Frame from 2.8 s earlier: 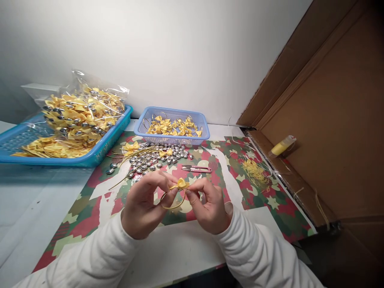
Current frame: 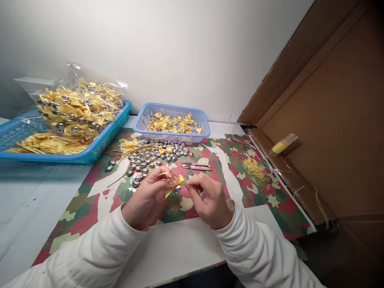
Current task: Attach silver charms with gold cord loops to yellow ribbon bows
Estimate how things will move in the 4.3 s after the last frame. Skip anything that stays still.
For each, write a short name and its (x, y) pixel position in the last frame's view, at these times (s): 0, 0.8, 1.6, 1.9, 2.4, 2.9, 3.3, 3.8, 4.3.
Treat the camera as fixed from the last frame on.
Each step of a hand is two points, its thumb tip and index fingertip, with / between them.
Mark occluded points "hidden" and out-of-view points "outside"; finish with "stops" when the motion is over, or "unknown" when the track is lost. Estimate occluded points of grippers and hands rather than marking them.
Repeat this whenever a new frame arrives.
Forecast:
left hand: (177, 183)/(169, 182) (179, 184)/(165, 189) (181, 182)/(169, 190) (181, 184)/(172, 181) (182, 182)/(181, 174) (186, 182)/(187, 177) (185, 181)/(184, 179) (179, 180)/(178, 178) (177, 185)/(176, 183)

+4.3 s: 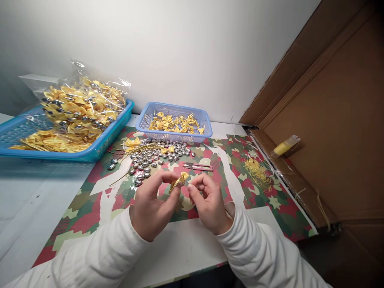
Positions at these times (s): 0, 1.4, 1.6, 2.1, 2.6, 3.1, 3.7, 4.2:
yellow ribbon bow with silver charm and gold cord loop: (181, 179) (184, 181) (186, 182) (187, 182) (183, 180) (174, 173) (179, 178) (181, 180)
left hand: (179, 185)/(179, 182) (178, 186)/(180, 185) (180, 188)/(181, 188) (181, 190)/(184, 190) (183, 180)/(173, 177) (177, 175)/(166, 172) (180, 179)/(169, 173) (180, 180)/(170, 177)
right hand: (188, 186)/(191, 191) (194, 186)/(197, 187) (188, 188)/(188, 184) (187, 186)/(189, 188) (195, 182)/(190, 185) (198, 178)/(193, 183) (194, 185)/(190, 187) (195, 187)/(190, 189)

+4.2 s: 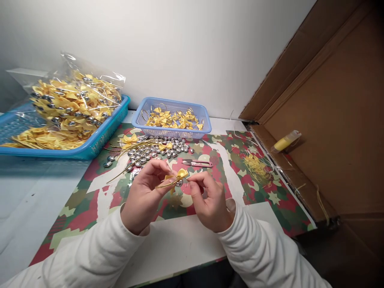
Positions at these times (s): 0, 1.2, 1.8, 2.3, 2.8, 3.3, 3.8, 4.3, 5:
left hand: (177, 177)/(167, 174) (180, 182)/(169, 176) (184, 184)/(171, 180) (188, 182)/(173, 180) (184, 181)/(171, 181) (185, 179)/(171, 178) (180, 176)/(167, 178) stops
right hand: (193, 184)/(188, 186) (193, 183)/(188, 186) (192, 184)/(185, 188) (192, 181)/(185, 188) (192, 180)/(186, 187) (193, 179)/(186, 186) (188, 179)/(185, 180) (183, 180)/(182, 181) (184, 177)/(184, 183)

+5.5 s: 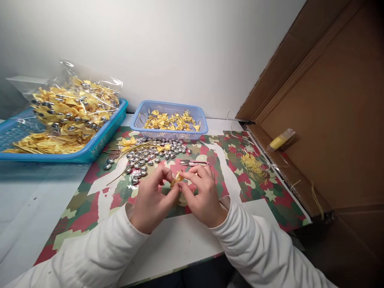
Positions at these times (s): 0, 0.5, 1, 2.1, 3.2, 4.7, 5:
left hand: (177, 181)/(171, 185) (178, 181)/(170, 183) (181, 179)/(166, 179) (182, 176)/(176, 179) (184, 178)/(177, 179) (179, 177)/(176, 178) (178, 176)/(175, 176)
right hand: (183, 180)/(177, 175) (182, 179)/(177, 183) (209, 169)/(204, 173) (197, 170)/(188, 168) (189, 174)/(187, 179) (185, 177)/(184, 180) (189, 177)/(186, 180)

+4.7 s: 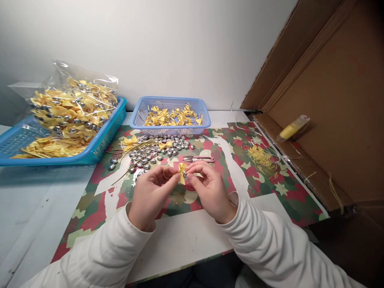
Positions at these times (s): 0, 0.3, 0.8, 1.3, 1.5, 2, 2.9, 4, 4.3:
right hand: (188, 174)/(187, 177) (192, 174)/(189, 177) (190, 177)/(189, 182) (191, 179)/(191, 184) (191, 178)/(190, 184) (190, 179)/(190, 185) (190, 178)/(190, 185) (187, 177)/(188, 182) (189, 176)/(188, 182)

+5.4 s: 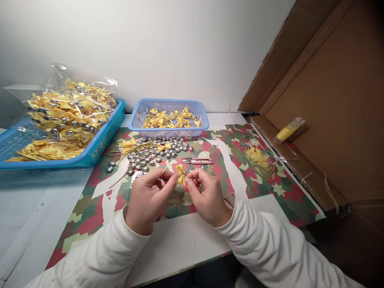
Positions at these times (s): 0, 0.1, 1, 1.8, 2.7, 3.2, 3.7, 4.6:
left hand: (178, 175)/(177, 185) (178, 176)/(177, 186) (179, 176)/(176, 190) (179, 180)/(178, 189) (175, 177)/(174, 188) (176, 177)/(173, 189) (178, 180)/(175, 191) (181, 175)/(178, 176)

